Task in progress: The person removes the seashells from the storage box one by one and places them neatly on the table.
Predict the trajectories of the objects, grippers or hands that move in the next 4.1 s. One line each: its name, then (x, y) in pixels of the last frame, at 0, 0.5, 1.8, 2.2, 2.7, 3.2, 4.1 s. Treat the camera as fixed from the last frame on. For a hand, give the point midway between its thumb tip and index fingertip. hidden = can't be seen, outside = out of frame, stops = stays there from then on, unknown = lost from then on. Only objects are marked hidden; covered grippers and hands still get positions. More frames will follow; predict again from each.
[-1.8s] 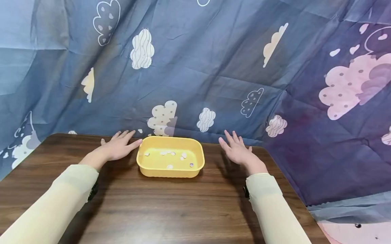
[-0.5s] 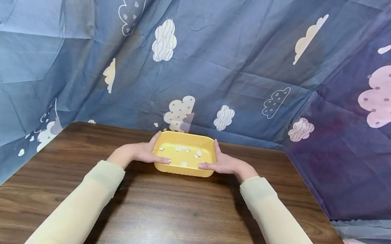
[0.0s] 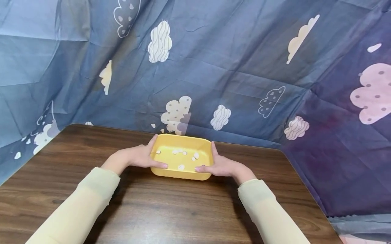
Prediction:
large white seashell: (197, 155) (197, 155) hidden (188, 150) (195, 147) (179, 193) (155, 195)
right hand: (211, 154) (212, 154) (201, 163) (197, 152) (199, 150) (200, 175) (162, 197)

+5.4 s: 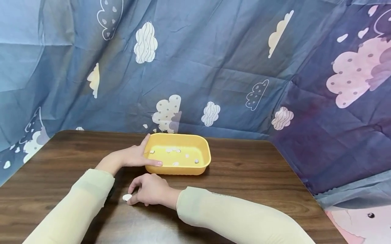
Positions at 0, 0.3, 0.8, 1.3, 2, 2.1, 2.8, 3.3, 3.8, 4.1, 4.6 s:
small white seashell: (178, 150) (178, 150) (178, 150) (178, 150) (179, 149) (179, 151) (175, 137) (171, 140) (163, 155) (159, 165) (148, 184)
right hand: (135, 202) (136, 201) (169, 149) (175, 146) (184, 153) (185, 153) (182, 139) (177, 143) (168, 156) (162, 168) (152, 186)

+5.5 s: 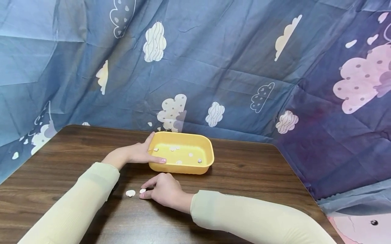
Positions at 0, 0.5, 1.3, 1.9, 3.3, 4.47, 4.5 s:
right hand: (145, 194) (144, 194) (143, 194) (152, 180) (189, 147) (178, 161) (177, 161)

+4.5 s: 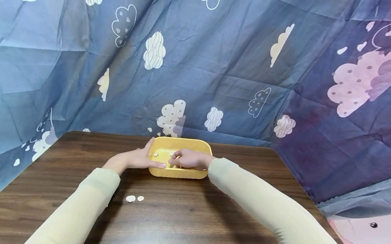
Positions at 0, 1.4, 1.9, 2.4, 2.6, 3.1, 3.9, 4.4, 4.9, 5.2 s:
right hand: (176, 165) (195, 162) (188, 164) stops

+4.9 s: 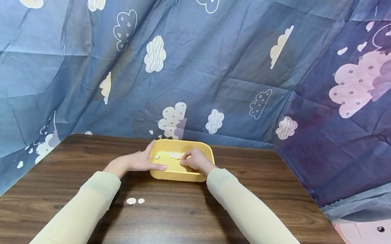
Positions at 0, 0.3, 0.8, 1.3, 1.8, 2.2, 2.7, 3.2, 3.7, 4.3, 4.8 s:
small white seashell: (181, 163) (182, 163) (181, 163) (179, 162) (179, 163) (180, 163) (179, 164) (179, 166) (174, 157) (152, 204) (151, 203)
right hand: (187, 164) (188, 165) (188, 164) (187, 164) (185, 164) (185, 165) (185, 166) (185, 166) (180, 158) (159, 206) (158, 205)

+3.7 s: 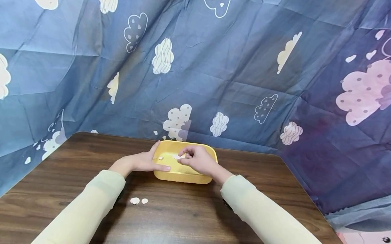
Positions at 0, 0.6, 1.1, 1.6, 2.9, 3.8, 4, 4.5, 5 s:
small white seashell: (178, 158) (156, 205) (155, 204) stops
small grey-purple seashell: hidden (203, 163) (203, 163) (203, 163) (203, 163) (203, 163) (201, 164) (194, 164) (192, 165)
right hand: (185, 160) (163, 207) (162, 206) (161, 205) (159, 206) (198, 147) (196, 150) (198, 161) (200, 166)

